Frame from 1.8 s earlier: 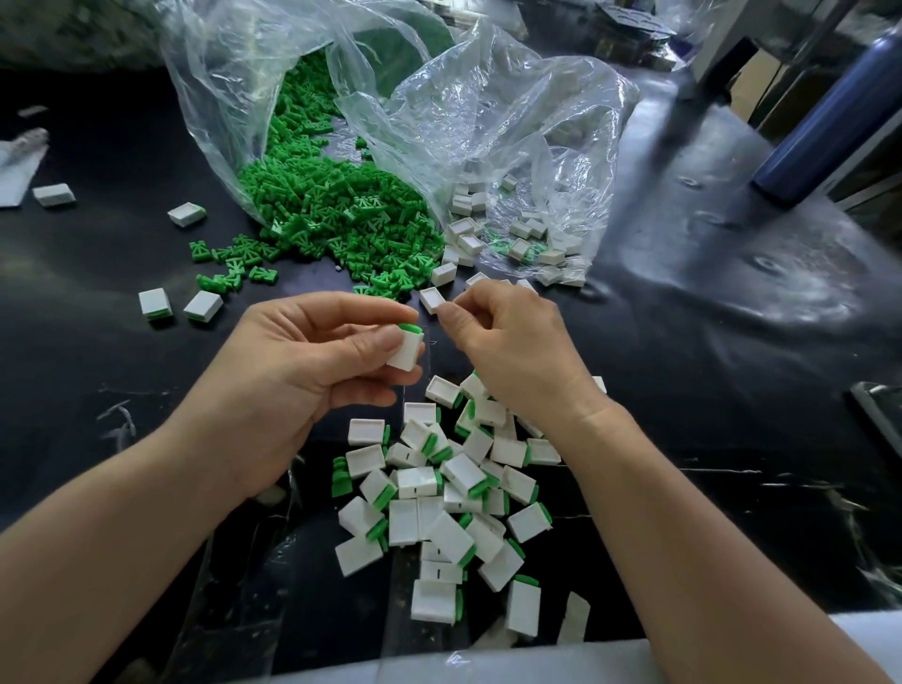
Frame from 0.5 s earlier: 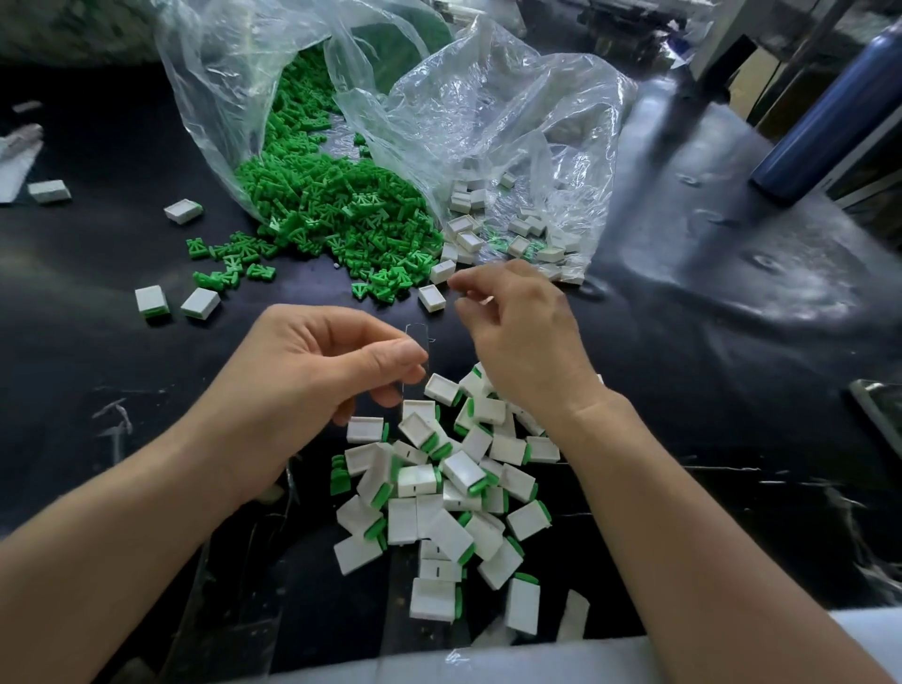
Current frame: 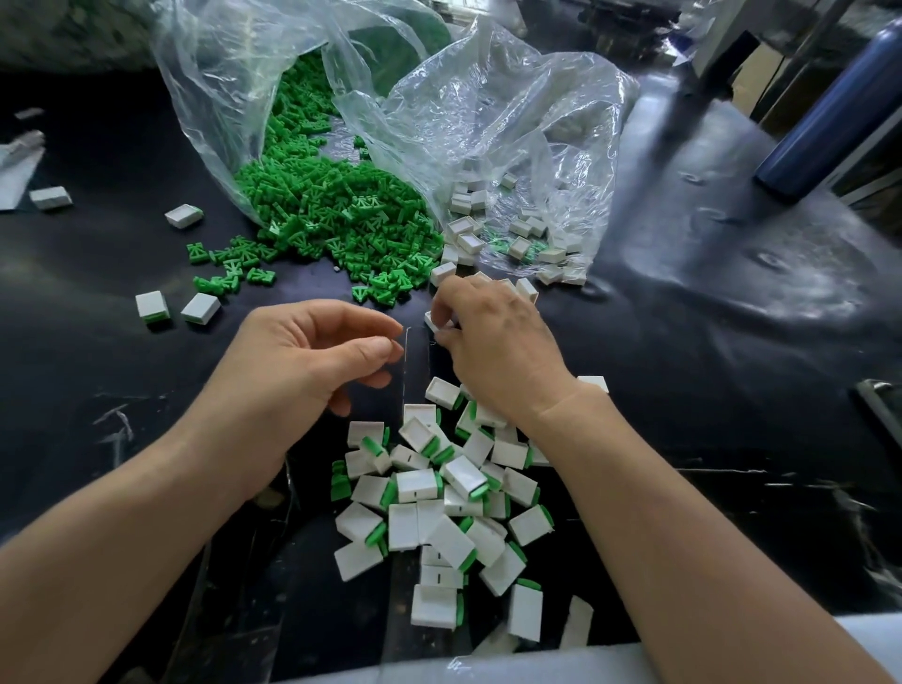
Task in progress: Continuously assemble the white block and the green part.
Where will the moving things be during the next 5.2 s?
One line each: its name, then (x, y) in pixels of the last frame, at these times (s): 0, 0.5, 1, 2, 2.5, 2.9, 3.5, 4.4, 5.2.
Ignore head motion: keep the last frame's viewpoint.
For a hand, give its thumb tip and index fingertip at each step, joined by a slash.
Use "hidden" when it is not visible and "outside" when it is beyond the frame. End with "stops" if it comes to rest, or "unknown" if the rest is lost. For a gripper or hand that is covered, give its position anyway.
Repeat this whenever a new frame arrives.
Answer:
white block: (433, 320) (386, 350) (390, 337) (388, 345) (394, 347) (390, 353) (387, 339) (397, 351) (407, 332)
green plastic clip: hidden hidden hidden (465, 301) (416, 334) (409, 349) (404, 329) (406, 346) (418, 328)
left hand: (392, 344)/(407, 333) (381, 345)/(388, 325) (400, 340)/(399, 335) (405, 363)/(406, 347) (406, 366)/(411, 348) (404, 365)/(409, 348) (404, 350)/(410, 332) (406, 363)/(416, 352) (405, 355)/(429, 328)
right hand: (443, 320)/(430, 310) (388, 333)/(368, 336) (408, 295)/(408, 318) (469, 269)/(461, 306) (422, 329)/(412, 332) (405, 345)/(397, 351) (400, 334)/(404, 342) (404, 339)/(422, 371) (424, 291)/(366, 376)

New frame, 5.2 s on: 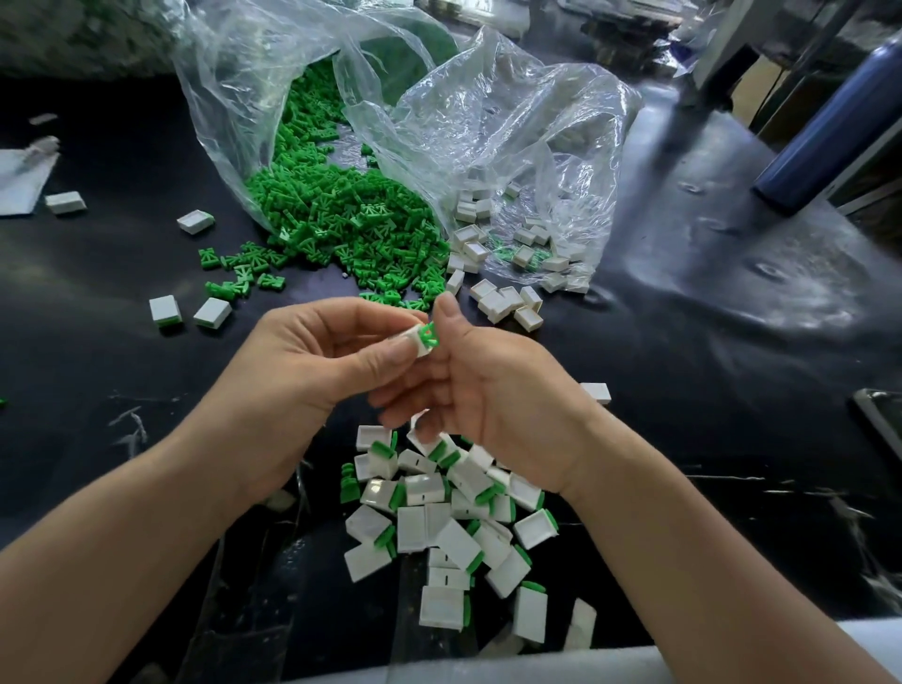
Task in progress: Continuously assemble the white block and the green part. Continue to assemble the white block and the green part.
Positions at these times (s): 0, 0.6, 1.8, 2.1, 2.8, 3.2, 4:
white block: (419, 340) (417, 358) hidden hidden (439, 385) (561, 555) (561, 555)
green plastic clip: (428, 336) (419, 339) hidden hidden (444, 372) (571, 578) (571, 578)
white block: (495, 306) (495, 306) (495, 306) (495, 306) (495, 306) (491, 307) (410, 371)
left hand: (417, 361)/(439, 335) (422, 357)/(453, 339) (408, 363)/(441, 347) (412, 368)/(441, 345) (459, 414)/(463, 368) (442, 369)/(462, 375) (415, 370)/(419, 354)
right hand: (434, 300)/(376, 381) (422, 307)/(400, 391) (396, 322)/(377, 356) (400, 321)/(374, 350) (485, 291)/(487, 317) (501, 311)/(485, 282) (412, 321)/(411, 334)

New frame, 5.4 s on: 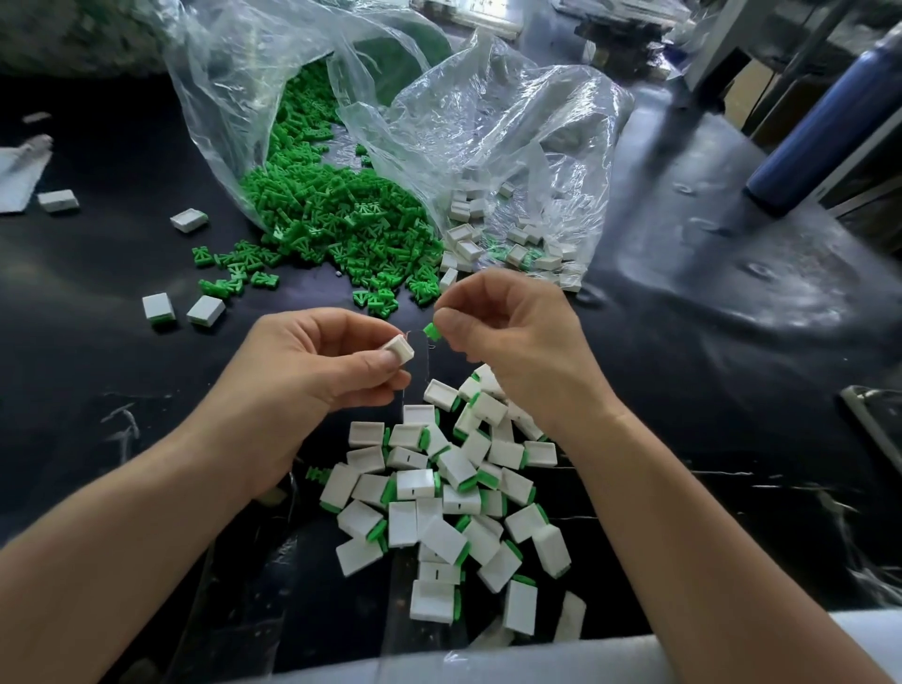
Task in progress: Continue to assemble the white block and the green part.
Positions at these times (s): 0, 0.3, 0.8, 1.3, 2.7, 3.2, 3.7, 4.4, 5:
white block: (399, 350) (400, 351) (402, 350) (400, 360) (402, 346) (410, 335) (406, 342) hidden hidden
green plastic clip: (431, 331) (411, 341) (410, 342) (410, 357) (406, 345) (419, 326) (414, 334) stops
left hand: (406, 363)/(415, 347) (408, 363)/(418, 354) (408, 366)/(418, 354) (412, 376)/(419, 367) (408, 363)/(426, 360) (415, 352)/(436, 339) (416, 360)/(434, 346) (414, 355)/(437, 356) (415, 350)/(449, 347)
right hand: (423, 319)/(430, 315) (410, 324)/(416, 328) (405, 333)/(410, 347) (406, 343)/(430, 379) (402, 311)/(425, 370) (421, 283)/(370, 392) (408, 289)/(378, 394) (401, 289)/(363, 385) (397, 298)/(378, 380)

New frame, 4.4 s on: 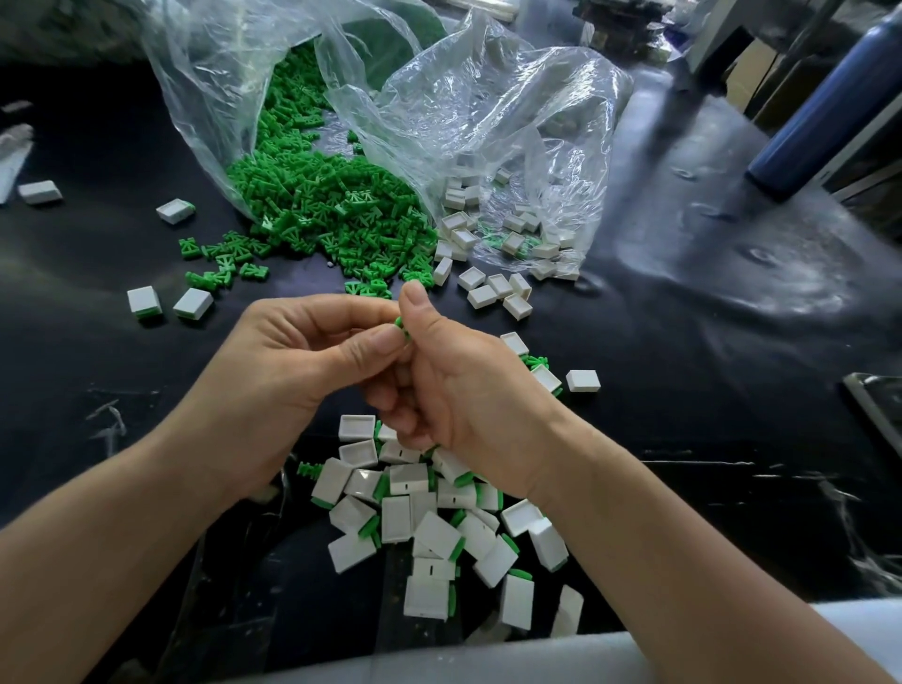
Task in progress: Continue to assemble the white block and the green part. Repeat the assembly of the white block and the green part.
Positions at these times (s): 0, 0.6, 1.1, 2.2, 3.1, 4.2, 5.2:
white block: hidden hidden (400, 347) (379, 348) (417, 390) (447, 407) (447, 407)
green plastic clip: (400, 323) (400, 326) (400, 329) hidden (431, 373) (461, 419) (461, 419)
white block: (482, 296) (482, 296) (482, 296) (482, 296) (479, 297) hidden (378, 339)
left hand: (403, 347)/(428, 347) (404, 342)/(440, 337) (397, 352)/(428, 334) (404, 358)/(429, 334) (451, 425)/(457, 361) (385, 326)/(399, 319) (389, 346)/(390, 330)
right hand: (390, 278)/(350, 378) (386, 288)/(368, 372) (386, 283)/(388, 377) (370, 312)/(349, 342) (472, 280)/(467, 267) (380, 328)/(370, 315) (431, 298)/(447, 297)

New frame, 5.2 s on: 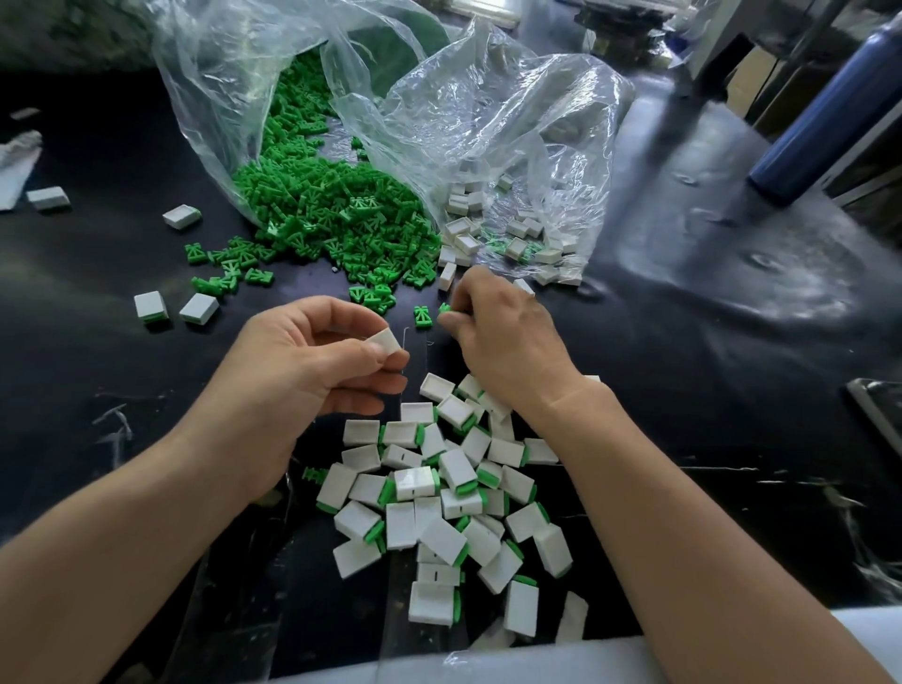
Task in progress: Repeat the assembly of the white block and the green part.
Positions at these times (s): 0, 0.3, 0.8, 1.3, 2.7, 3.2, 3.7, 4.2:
white block: (383, 344) (389, 346) (391, 348) (393, 354) (402, 333) (407, 345) hidden hidden
green plastic clip: (444, 310) (443, 309) (409, 341) (406, 345) (414, 324) (409, 329) hidden hidden
left hand: (395, 351)/(395, 335) (403, 360)/(396, 338) (404, 366)/(406, 340) (404, 367)/(409, 346) (409, 359)/(438, 328) (412, 349)/(444, 335) (409, 381)/(437, 345) (391, 352)/(431, 324)
right hand: (435, 304)/(452, 303) (443, 289)/(441, 314) (414, 334)/(399, 333) (400, 339)/(417, 362) (414, 277)/(361, 381) (402, 284)/(388, 390) (390, 308)/(354, 370) (382, 307)/(355, 343)

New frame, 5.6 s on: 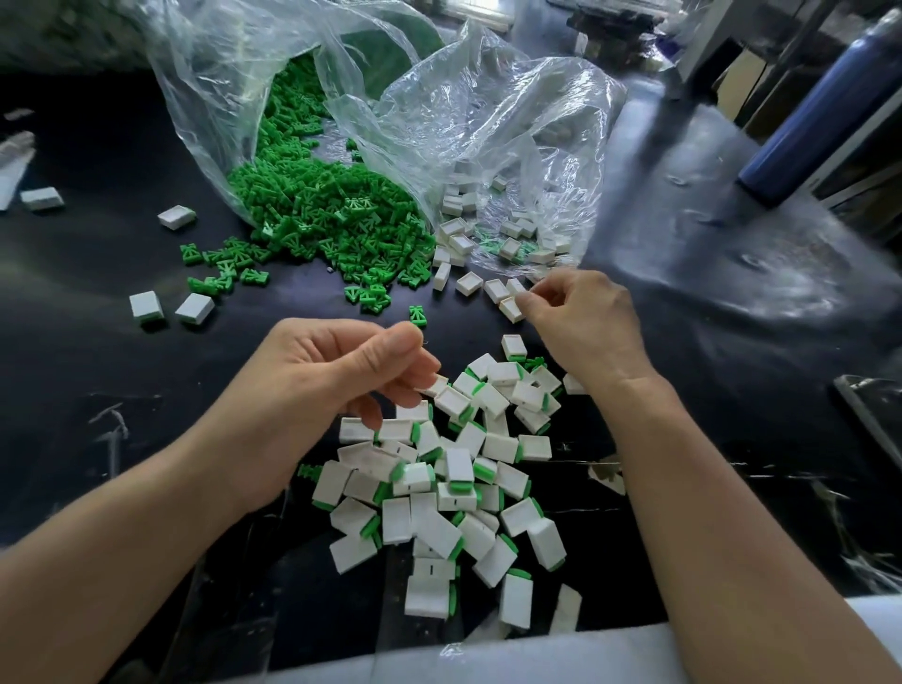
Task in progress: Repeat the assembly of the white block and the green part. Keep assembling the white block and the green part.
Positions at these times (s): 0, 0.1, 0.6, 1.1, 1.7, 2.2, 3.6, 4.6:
white block: (512, 309) (512, 305) (451, 305) (384, 339) (398, 344) (386, 330) (396, 366) (403, 335)
green plastic clip: (417, 316) (417, 316) (417, 316) (417, 316) (423, 343) (433, 319) hidden hidden
left hand: (428, 349)/(448, 367) (438, 349)/(448, 369) (393, 342)/(396, 296) (388, 338)/(398, 319) (395, 346)/(405, 334) (393, 348)/(392, 334) (416, 387)/(420, 377) (407, 356)/(427, 341)
right hand: (513, 283)/(518, 295) (506, 291)/(517, 296) (450, 306)/(453, 296) (408, 320)/(409, 284) (419, 336)/(420, 327) (436, 292)/(425, 304) (400, 362)/(415, 381) (391, 297)/(370, 373)

